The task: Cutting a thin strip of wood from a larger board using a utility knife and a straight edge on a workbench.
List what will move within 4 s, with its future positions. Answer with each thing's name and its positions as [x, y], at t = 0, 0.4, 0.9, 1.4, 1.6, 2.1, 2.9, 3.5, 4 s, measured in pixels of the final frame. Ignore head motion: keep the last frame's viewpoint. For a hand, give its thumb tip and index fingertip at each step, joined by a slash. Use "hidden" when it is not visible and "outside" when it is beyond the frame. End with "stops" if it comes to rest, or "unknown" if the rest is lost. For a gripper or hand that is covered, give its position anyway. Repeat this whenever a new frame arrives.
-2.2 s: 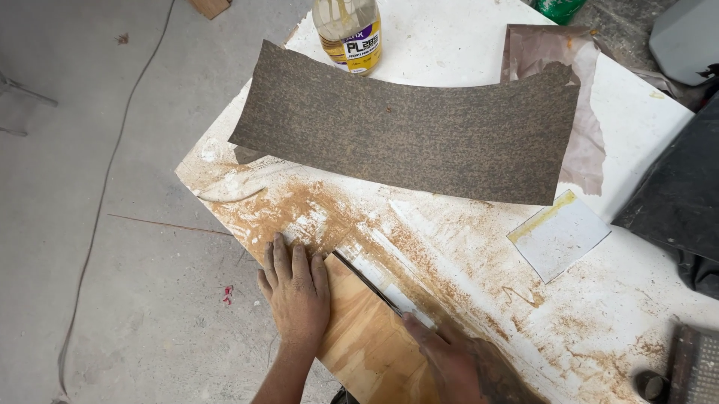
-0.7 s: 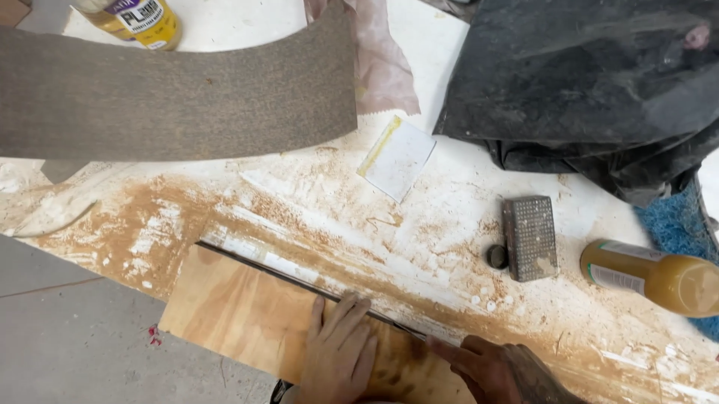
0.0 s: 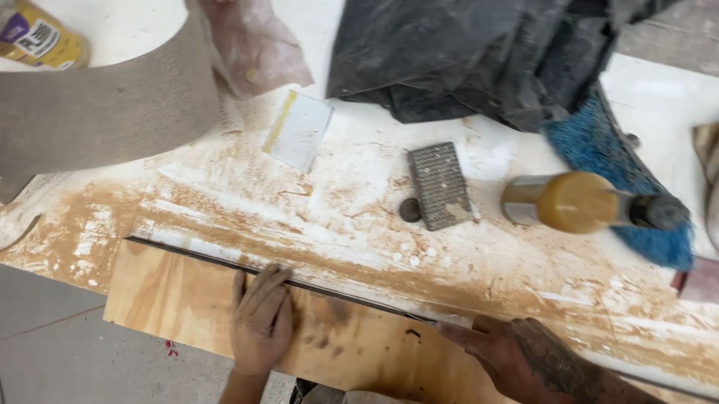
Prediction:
utility knife: [433, 323] [479, 331] [478, 341] [500, 338] [534, 345] [598, 367] outside outside outside
long plywood board: [371, 348] [396, 352] [422, 360] [424, 350] [446, 366] [429, 362] [429, 365] [445, 375] [442, 368]
left hand: [287, 294]/[296, 292] [281, 293]/[291, 299] [435, 346]/[427, 329] [449, 328]/[431, 305] [451, 328]/[430, 305] [456, 328]/[438, 306] [446, 322]/[436, 306] [432, 317]/[423, 298] [434, 316]/[425, 297]
right hand: [473, 339]/[436, 325] [515, 364]/[486, 341] [518, 364]/[477, 339] [536, 353]/[500, 332] [568, 366]/[535, 345] [660, 385]/[607, 370] outside outside outside

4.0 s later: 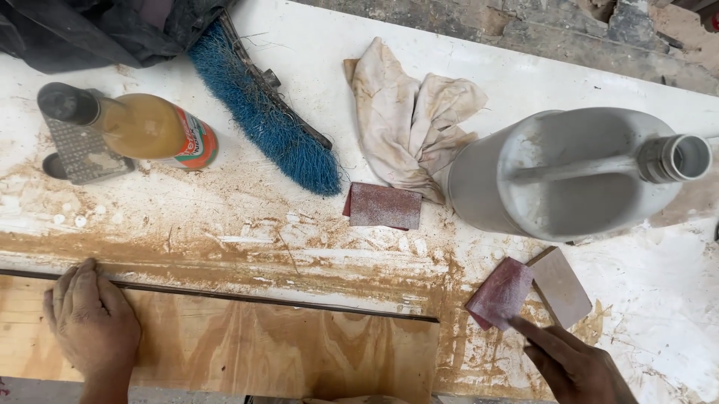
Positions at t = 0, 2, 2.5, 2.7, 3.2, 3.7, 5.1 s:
utility knife: [519, 325] [491, 275] [491, 275] [473, 253] [482, 284] [430, 395] [431, 339]
long plywood board: [169, 339] [159, 333] [159, 333] [159, 333] [278, 318] [277, 309] [243, 297]
long thin wood strip: [202, 293] [205, 292] [260, 276] [322, 258] stops
right hand: [527, 354]/[512, 317] [438, 301]/[439, 311] [439, 276]/[440, 272] [500, 268]/[503, 254] [498, 317]/[500, 316] outside/[425, 403] [453, 359]/[433, 358]

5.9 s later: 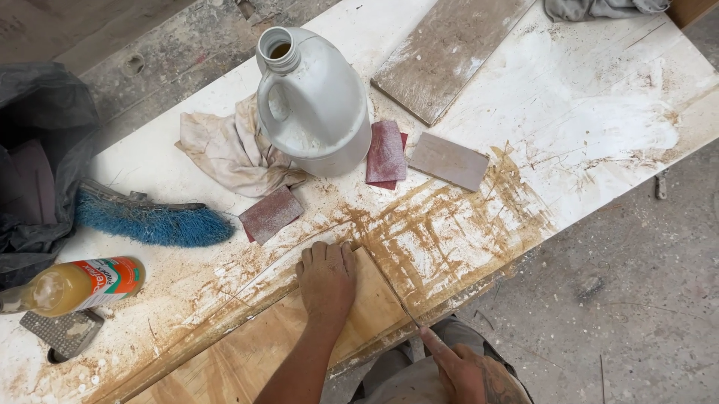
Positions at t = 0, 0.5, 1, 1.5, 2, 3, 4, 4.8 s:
utility knife: [420, 328] [428, 320] [375, 265] [407, 293] [386, 279] [376, 262] [487, 319] hidden
long plywood board: [258, 350] [260, 346] [260, 349] [269, 344] [259, 352] [251, 352] [262, 347] [235, 323]
left hand: [345, 248]/[337, 251] [345, 247]/[339, 252] [345, 248]/[339, 252] [345, 248]/[339, 253] [345, 248]/[338, 253] [344, 246]/[338, 253] [345, 247]/[340, 250] [465, 343]/[473, 340]
right hand: [450, 363]/[427, 331] [439, 362]/[433, 321] [380, 268]/[396, 301] [418, 324]/[411, 293] [389, 284]/[408, 330] [386, 292]/[389, 276] [485, 348]/[499, 309] unknown

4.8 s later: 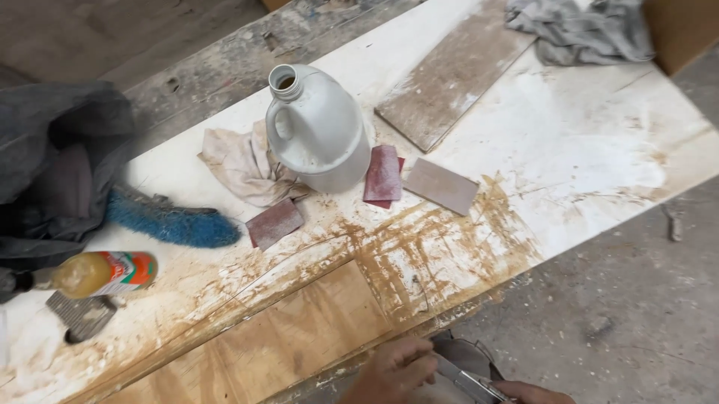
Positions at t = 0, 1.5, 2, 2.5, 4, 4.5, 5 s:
left hand: [432, 360]/[444, 359] outside outside outside outside outside outside

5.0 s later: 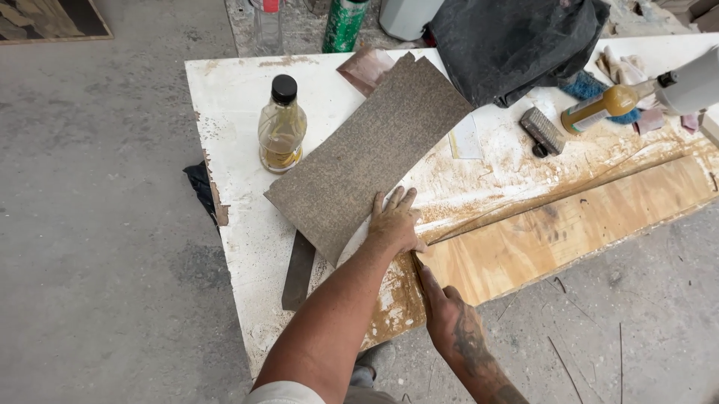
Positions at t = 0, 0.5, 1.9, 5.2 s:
utility knife: [418, 265] [435, 286] [440, 314] [441, 383]
left hand: [427, 254]/[419, 216] [430, 253]/[422, 215] [432, 252]/[422, 219] [400, 307]/[401, 299]
right hand: [429, 299]/[427, 269] [444, 319]/[442, 285] [462, 361]/[445, 313] outside/[452, 378]

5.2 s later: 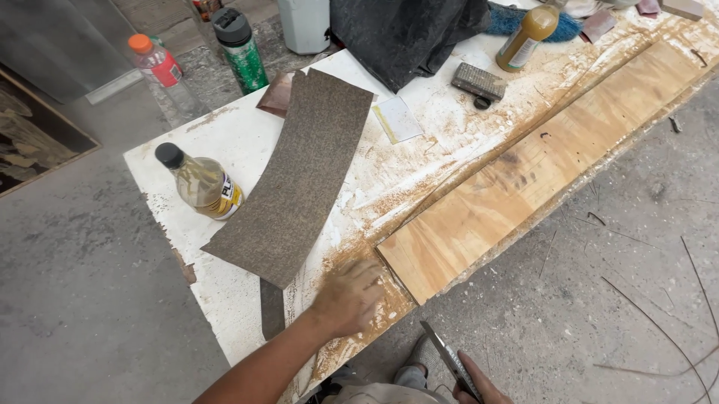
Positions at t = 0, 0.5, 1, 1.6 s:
utility knife: [452, 361] [457, 354] [510, 360] [437, 301]
left hand: [376, 302]/[377, 294] [368, 290]/[370, 280] [384, 294]/[377, 267] [365, 342]/[363, 329]
right hand: [458, 392]/[463, 352] [459, 378]/[466, 353] [486, 383]/[491, 381] [418, 308]/[420, 311]

